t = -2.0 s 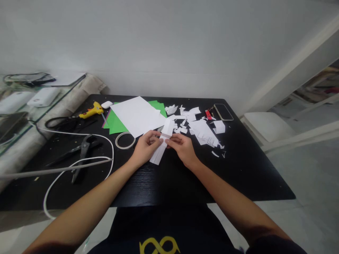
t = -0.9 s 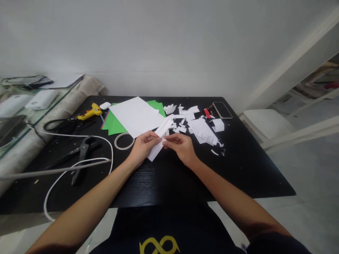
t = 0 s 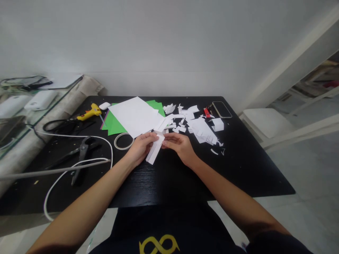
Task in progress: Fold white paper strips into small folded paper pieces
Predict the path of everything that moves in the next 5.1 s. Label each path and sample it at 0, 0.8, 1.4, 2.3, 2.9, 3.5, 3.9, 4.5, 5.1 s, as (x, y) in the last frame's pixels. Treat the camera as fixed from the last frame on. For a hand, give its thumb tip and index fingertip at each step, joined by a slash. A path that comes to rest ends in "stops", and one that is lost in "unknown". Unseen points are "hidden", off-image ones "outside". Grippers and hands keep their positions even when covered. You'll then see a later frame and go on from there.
folded white paper strip: (158, 143) (161, 144) (161, 143) (164, 141) (165, 140) stops
left hand: (159, 137)/(158, 139) (161, 138)/(156, 135) (161, 137)/(159, 136) (161, 142)/(161, 140) (166, 145)/(165, 142) (162, 142)/(165, 142) (165, 147)/(165, 143) (165, 147)/(165, 139) (165, 146)/(165, 140)

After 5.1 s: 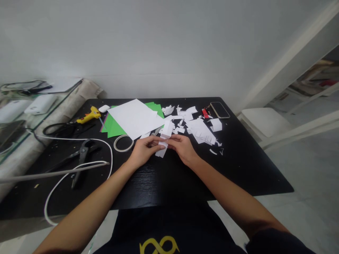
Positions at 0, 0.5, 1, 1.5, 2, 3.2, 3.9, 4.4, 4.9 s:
folded white paper strip: (165, 140) (165, 140) (164, 141) (163, 139) (163, 140) (161, 146) stops
left hand: (165, 147)/(165, 141) (165, 147)/(164, 142) (164, 143)/(163, 141) (162, 142)/(159, 140) (161, 139)/(159, 142) (161, 140)/(160, 144) stops

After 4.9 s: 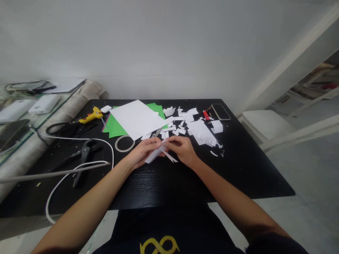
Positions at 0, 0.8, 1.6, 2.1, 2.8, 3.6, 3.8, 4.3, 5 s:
folded white paper strip: (162, 149) (161, 150) (163, 140) (160, 138) (164, 143) (162, 134) (163, 134) (163, 136) (161, 136)
left hand: (163, 143)/(160, 147) (163, 143)/(160, 148) (162, 143)/(162, 141) (163, 141)/(161, 144) (161, 144)/(162, 140) (162, 139)/(159, 141) (162, 139)/(159, 141) (162, 140)/(159, 140) (159, 136)/(159, 137)
right hand: (163, 144)/(164, 143) (162, 146)/(163, 144) (166, 139)/(168, 138) (164, 141)/(166, 140) (163, 143)/(166, 140) (163, 142)/(166, 141) (163, 142)/(166, 141) (167, 138)/(166, 136) (164, 140)/(166, 138)

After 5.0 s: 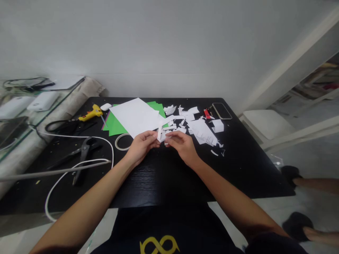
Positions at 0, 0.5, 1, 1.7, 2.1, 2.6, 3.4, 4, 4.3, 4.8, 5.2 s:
folded white paper strip: (161, 135) (161, 135) (161, 134) (160, 134) (160, 134) (162, 136) (164, 138) (164, 138) (164, 137) (164, 144) (164, 146)
left hand: (160, 135)/(160, 136) (159, 134)/(161, 134) (163, 141)/(162, 135) (162, 140)/(162, 132) (163, 142)/(163, 135) (164, 144)/(165, 135) (162, 141)/(159, 137) (162, 140)/(159, 137) stops

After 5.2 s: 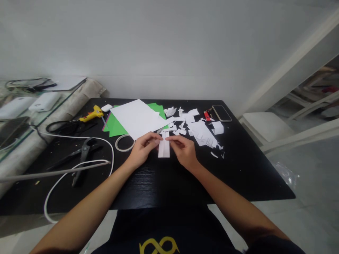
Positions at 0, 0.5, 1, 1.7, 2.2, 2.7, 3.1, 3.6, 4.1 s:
left hand: (161, 140)/(162, 140) (163, 142)/(159, 138) (163, 141)/(162, 139) (164, 143)/(158, 135) (162, 142)/(161, 145) (162, 139)/(161, 142) (161, 139)/(157, 143) (161, 140)/(155, 142) (162, 140)/(160, 138)

